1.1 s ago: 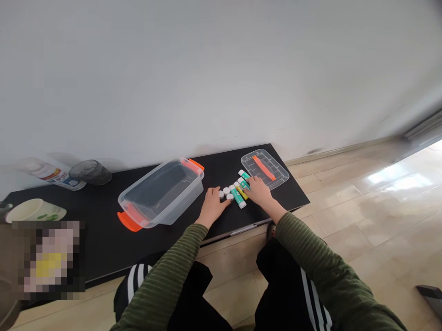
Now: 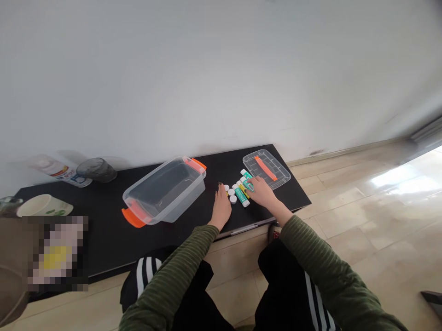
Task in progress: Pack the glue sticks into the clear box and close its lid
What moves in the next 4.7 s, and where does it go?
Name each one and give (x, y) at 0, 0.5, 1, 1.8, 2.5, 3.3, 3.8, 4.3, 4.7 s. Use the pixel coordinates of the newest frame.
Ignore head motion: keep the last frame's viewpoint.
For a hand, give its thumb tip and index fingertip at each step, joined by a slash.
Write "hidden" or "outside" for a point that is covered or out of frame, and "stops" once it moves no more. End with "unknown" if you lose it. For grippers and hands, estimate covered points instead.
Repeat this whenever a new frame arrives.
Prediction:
green glue stick: (241, 196) (240, 194) (239, 192) (239, 196) (238, 194) (231, 192) (229, 192) (217, 199) (213, 204)
white glue cap: (233, 199) (233, 199) (232, 199) (233, 201) (234, 201) (215, 182) (219, 185) (214, 187) (211, 191)
left hand: (225, 201)/(224, 184) (232, 204)/(224, 184) (206, 200)/(206, 188) (210, 183)/(218, 209) (234, 203)/(235, 200) (217, 183)/(217, 180) (221, 186)/(219, 183) (218, 186)/(215, 186) (212, 192)/(210, 193)
right hand: (248, 190)/(247, 183) (243, 196)/(244, 181) (234, 209)/(228, 209) unknown

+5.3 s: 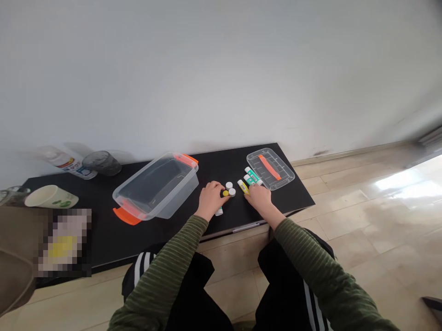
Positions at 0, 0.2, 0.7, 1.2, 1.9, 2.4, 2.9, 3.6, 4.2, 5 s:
yellow glue stick: (244, 188) (243, 188) (243, 181) (234, 187) (233, 190) (216, 189) (220, 199) (219, 200) stops
green glue stick: (250, 181) (250, 181) (250, 181) (250, 181) (250, 181) (240, 187) (243, 190) (242, 189) (240, 181) (233, 189)
white glue cap: (232, 192) (232, 192) (232, 192) (232, 192) (232, 192) (232, 192) (232, 192) (234, 192) (221, 177) (223, 182)
yellow glue cap: (226, 193) (226, 194) (220, 180) (219, 177) (223, 184) (211, 180) (218, 190) hidden hidden hidden
left hand: (226, 196)/(225, 191) (226, 196)/(227, 195) (223, 182)/(221, 180) (221, 180)/(223, 174) (226, 184)/(227, 179) (220, 185)/(216, 179) (221, 191)/(220, 190) (234, 196)/(236, 190) (221, 176)/(219, 176) (223, 180)/(221, 178)
right hand: (246, 194)/(250, 192) (245, 194)/(250, 192) (246, 189)/(248, 187) (239, 195)/(238, 190) (239, 197)/(235, 193) (239, 192)/(238, 190) (246, 195)/(245, 190) (244, 197)/(246, 191) (242, 190)/(242, 183) (239, 196)/(234, 185)

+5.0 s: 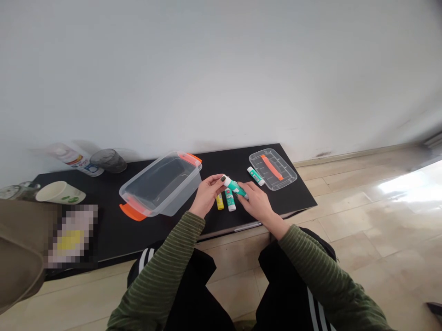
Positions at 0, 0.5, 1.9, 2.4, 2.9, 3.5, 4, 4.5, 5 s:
clear plastic box with orange latches: (162, 186) (162, 186) (162, 186) (162, 186) (162, 186) (162, 186) (170, 189) (173, 212) (179, 214)
green glue stick: (256, 176) (256, 176) (253, 176) (243, 174) (235, 182) (227, 189) (214, 184) (154, 235) (168, 242)
white glue cap: hidden hidden (228, 176) (221, 173) (222, 176) (215, 183) hidden hidden hidden
left hand: (225, 179)/(224, 177) (230, 180)/(230, 178) (228, 177)/(228, 173) (219, 171)/(220, 174) (220, 173)/(221, 174) (211, 182)/(210, 176) (135, 199)/(137, 190) (143, 235)/(138, 218) (149, 239)/(144, 220)
right hand: (241, 195)/(236, 184) (239, 198)/(235, 191) (256, 183)/(258, 178) (247, 182)/(245, 177) (242, 189)/(238, 178) (232, 196)/(227, 189) (220, 193)/(218, 189) (168, 237)/(172, 230) (179, 241)/(177, 236)

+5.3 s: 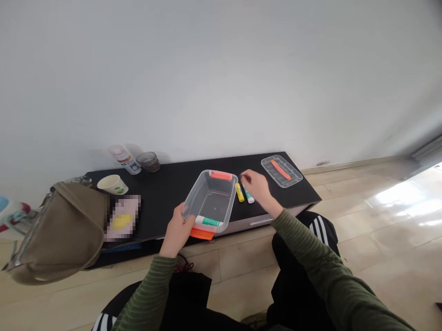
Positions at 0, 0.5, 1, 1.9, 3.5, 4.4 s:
clear plastic box with orange latches: (210, 202) (213, 199) (214, 198) (215, 198) (216, 198) (219, 195)
green glue stick: (249, 195) (249, 195) (249, 195) (247, 192) (214, 207) (220, 204)
yellow glue stick: (240, 192) (240, 192) (240, 192) (240, 192) (240, 192) (249, 180)
green glue stick: (259, 184) (258, 183) (209, 202) (214, 213) (214, 213) (217, 210)
left hand: (191, 216)/(185, 203) (195, 211)/(190, 199) (196, 211)/(191, 199) (195, 211)/(191, 199) (196, 211)/(191, 198) (198, 205)/(196, 192)
right hand: (243, 178)/(239, 178) (260, 187)/(262, 186) (215, 205)/(216, 201) (250, 188)/(250, 186) (206, 204)/(209, 199) (249, 184)/(251, 183)

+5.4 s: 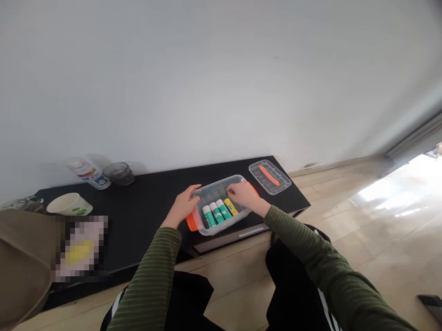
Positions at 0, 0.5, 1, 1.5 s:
clear lid with orange handle: (269, 177) (269, 176) (275, 166) (228, 188)
left hand: (197, 198)/(201, 187) (196, 195)/(197, 191) (190, 199)/(189, 197) (189, 197)/(195, 203)
right hand: (233, 193)/(231, 192) (271, 194)/(270, 194) (304, 164)/(300, 162) (251, 166)/(250, 170)

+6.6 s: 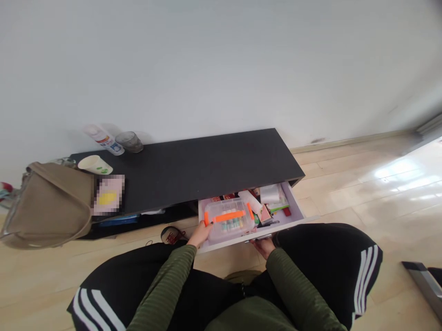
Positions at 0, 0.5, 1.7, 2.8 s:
clear plastic box with orange latches: (229, 222) (225, 213) hidden hidden
clear lid with orange handle: (229, 216) (225, 207) hidden hidden
yellow glue stick: (241, 222) (240, 213) hidden hidden
pale cabinet drawer: (255, 235) (255, 225) (242, 194) (246, 198)
left hand: (213, 222)/(212, 226) (204, 217)/(206, 222) (200, 222)/(214, 199) (117, 249)/(121, 241)
right hand: (251, 241)/(255, 235) (250, 231)/(253, 226) (268, 207)/(256, 179) (246, 196)/(249, 200)

